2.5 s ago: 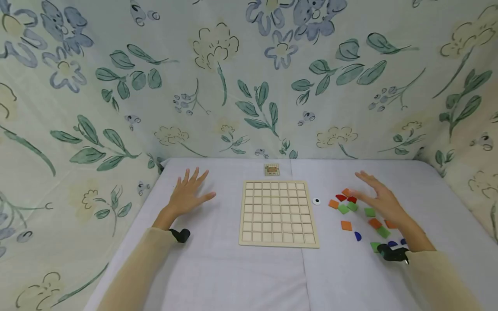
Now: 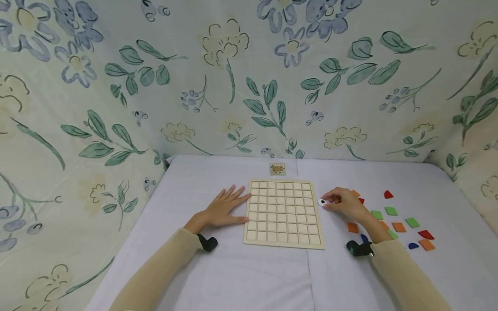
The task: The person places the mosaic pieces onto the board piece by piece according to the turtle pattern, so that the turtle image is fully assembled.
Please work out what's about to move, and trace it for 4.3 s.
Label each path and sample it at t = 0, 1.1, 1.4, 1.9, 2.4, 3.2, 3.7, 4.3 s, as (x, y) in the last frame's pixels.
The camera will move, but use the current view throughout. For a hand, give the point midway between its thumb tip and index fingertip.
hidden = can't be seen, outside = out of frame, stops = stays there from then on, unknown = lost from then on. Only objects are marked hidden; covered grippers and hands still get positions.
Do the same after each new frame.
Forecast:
white eye tile with black dot: (322, 202) (300, 186) (284, 184) (265, 187) (257, 189) stops
right hand: (327, 203) (305, 189) (290, 187) (269, 188) (260, 190) (259, 192) (260, 191) (279, 184)

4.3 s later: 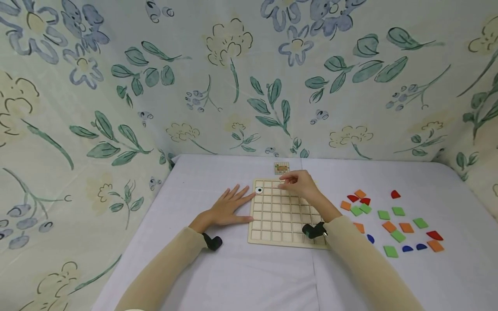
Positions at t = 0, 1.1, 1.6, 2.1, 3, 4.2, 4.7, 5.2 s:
red quarter-circle tile: (353, 199) (353, 199) (353, 199) (353, 199) (353, 197) (345, 189) (321, 184) (294, 181)
right hand: (284, 183) (343, 183) (355, 189) (358, 195) (357, 199) (350, 192) (325, 187) (297, 184)

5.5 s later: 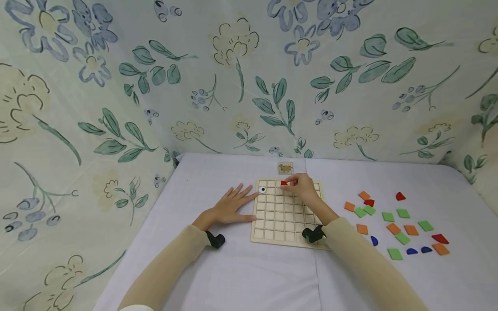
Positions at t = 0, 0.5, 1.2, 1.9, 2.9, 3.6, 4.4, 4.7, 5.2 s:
red quarter-circle tile: (284, 183) (272, 187) (271, 189) stops
right hand: (288, 185) (275, 190) (273, 192) (276, 188) (318, 188) (353, 200) (364, 210) (364, 212) (364, 214)

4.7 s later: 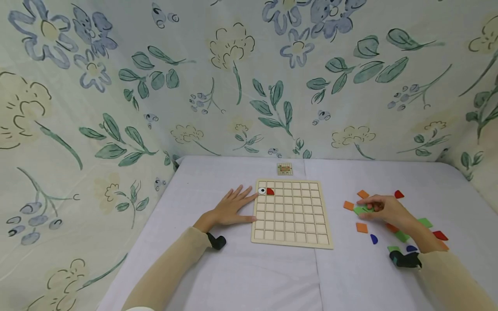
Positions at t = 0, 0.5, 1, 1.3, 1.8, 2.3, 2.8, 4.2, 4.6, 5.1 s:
green square tile: (360, 210) (359, 210) (358, 212) (358, 211) (353, 204) (334, 197) (307, 193) (263, 196) stops
right hand: (363, 210) (363, 212) (365, 214) (364, 214) (360, 207) (341, 200) (313, 195) (268, 197) stops

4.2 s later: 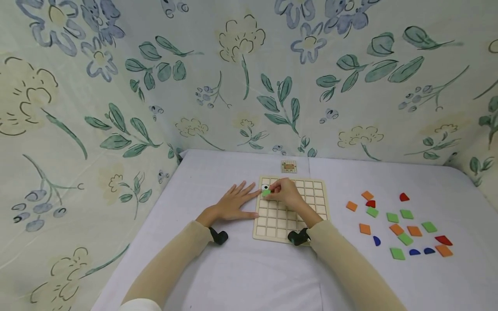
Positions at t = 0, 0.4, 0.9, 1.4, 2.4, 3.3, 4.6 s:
right hand: (271, 195) (270, 197) (269, 196) (269, 196) (311, 189) (364, 199) (380, 214)

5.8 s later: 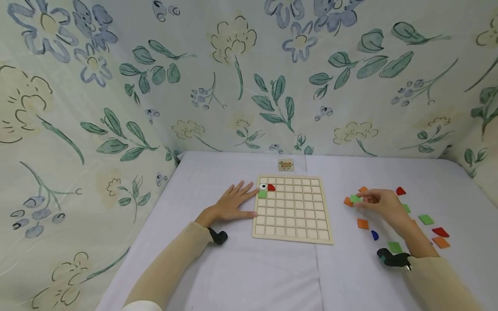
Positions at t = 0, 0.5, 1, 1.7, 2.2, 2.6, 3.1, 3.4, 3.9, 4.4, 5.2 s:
green square tile: (356, 199) (323, 193) (296, 189) (273, 192) stops
right hand: (362, 202) (329, 194) (300, 192) (277, 193) (275, 196) (275, 195) (275, 195) (278, 191) (300, 185) (335, 183) (375, 193)

